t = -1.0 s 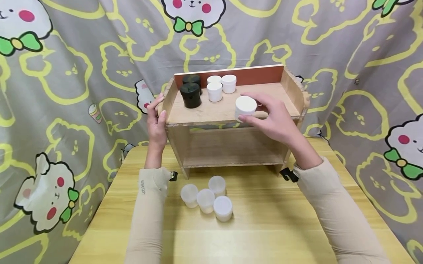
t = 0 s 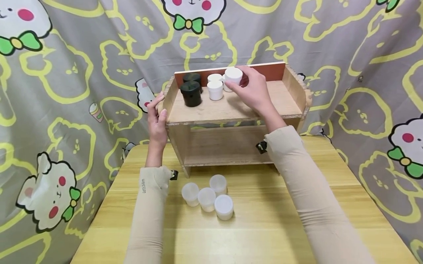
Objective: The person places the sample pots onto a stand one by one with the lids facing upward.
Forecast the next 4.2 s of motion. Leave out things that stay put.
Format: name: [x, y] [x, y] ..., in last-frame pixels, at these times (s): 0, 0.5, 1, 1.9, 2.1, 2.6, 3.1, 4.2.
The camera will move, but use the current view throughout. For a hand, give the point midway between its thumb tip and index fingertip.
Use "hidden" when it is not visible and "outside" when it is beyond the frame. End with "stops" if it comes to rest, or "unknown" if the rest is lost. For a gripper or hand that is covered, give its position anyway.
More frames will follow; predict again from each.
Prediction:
small white sample pot: [233, 76] [234, 81] [231, 86] [231, 88] stops
right hand: [231, 74] [232, 77] [230, 82] [232, 84] [231, 85] [231, 84] [230, 80] [227, 130]

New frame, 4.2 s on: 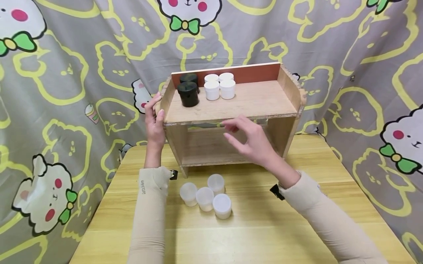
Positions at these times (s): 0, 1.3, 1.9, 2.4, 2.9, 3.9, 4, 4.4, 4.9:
translucent lidded sample pot: [222, 207] [222, 207] [222, 207] [224, 204] [226, 188] [242, 128] [245, 119] [255, 83] [252, 70]
right hand: [225, 130] [222, 204] [221, 208] [223, 205] [225, 188] [244, 122] [248, 112] [256, 75] [253, 61]

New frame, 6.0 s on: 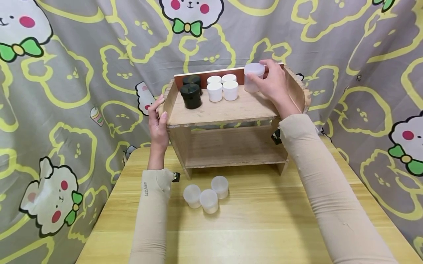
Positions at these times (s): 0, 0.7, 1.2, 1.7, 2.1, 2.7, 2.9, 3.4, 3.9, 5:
right hand: [256, 66] [256, 66] [256, 66] [256, 66] [258, 58] [228, 114] [220, 139] [217, 174] [218, 184] [220, 187]

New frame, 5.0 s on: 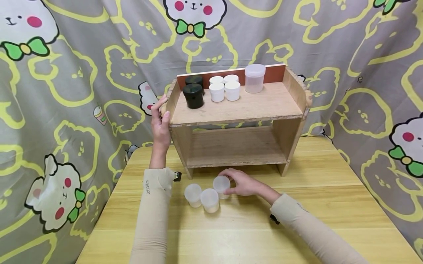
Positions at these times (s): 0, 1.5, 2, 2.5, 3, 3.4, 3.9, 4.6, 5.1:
translucent lidded sample pot: [222, 187] [224, 170] [229, 154] [241, 132] [253, 104] [262, 89] [262, 83] [260, 86] [260, 87]
right hand: [221, 186] [224, 169] [230, 152] [245, 126] [258, 99] [266, 82] [265, 74] stops

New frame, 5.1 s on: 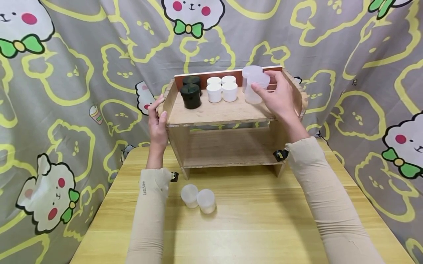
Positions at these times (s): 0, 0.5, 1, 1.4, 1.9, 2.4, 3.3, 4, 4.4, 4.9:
translucent lidded sample pot: [206, 201] [206, 201] [206, 201] [206, 201] [206, 201] [206, 201] [206, 201] [206, 197] [206, 189] [210, 174]
right hand: [260, 77] [260, 77] [260, 78] [262, 76] [236, 110] [209, 165] [205, 201] [204, 197] [204, 188] [208, 174]

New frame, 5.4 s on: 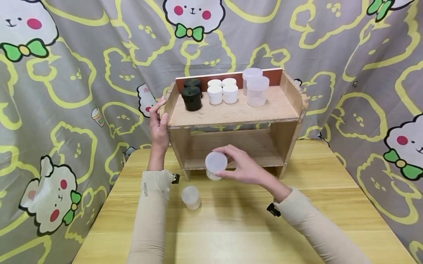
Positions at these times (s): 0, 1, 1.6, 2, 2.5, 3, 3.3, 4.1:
translucent lidded sample pot: [215, 166] [235, 133] [265, 93] [291, 68] [289, 62] [280, 60] [278, 63] [273, 74]
right hand: [215, 164] [238, 128] [268, 88] [297, 61] [294, 53] [284, 50] [282, 52] [277, 63]

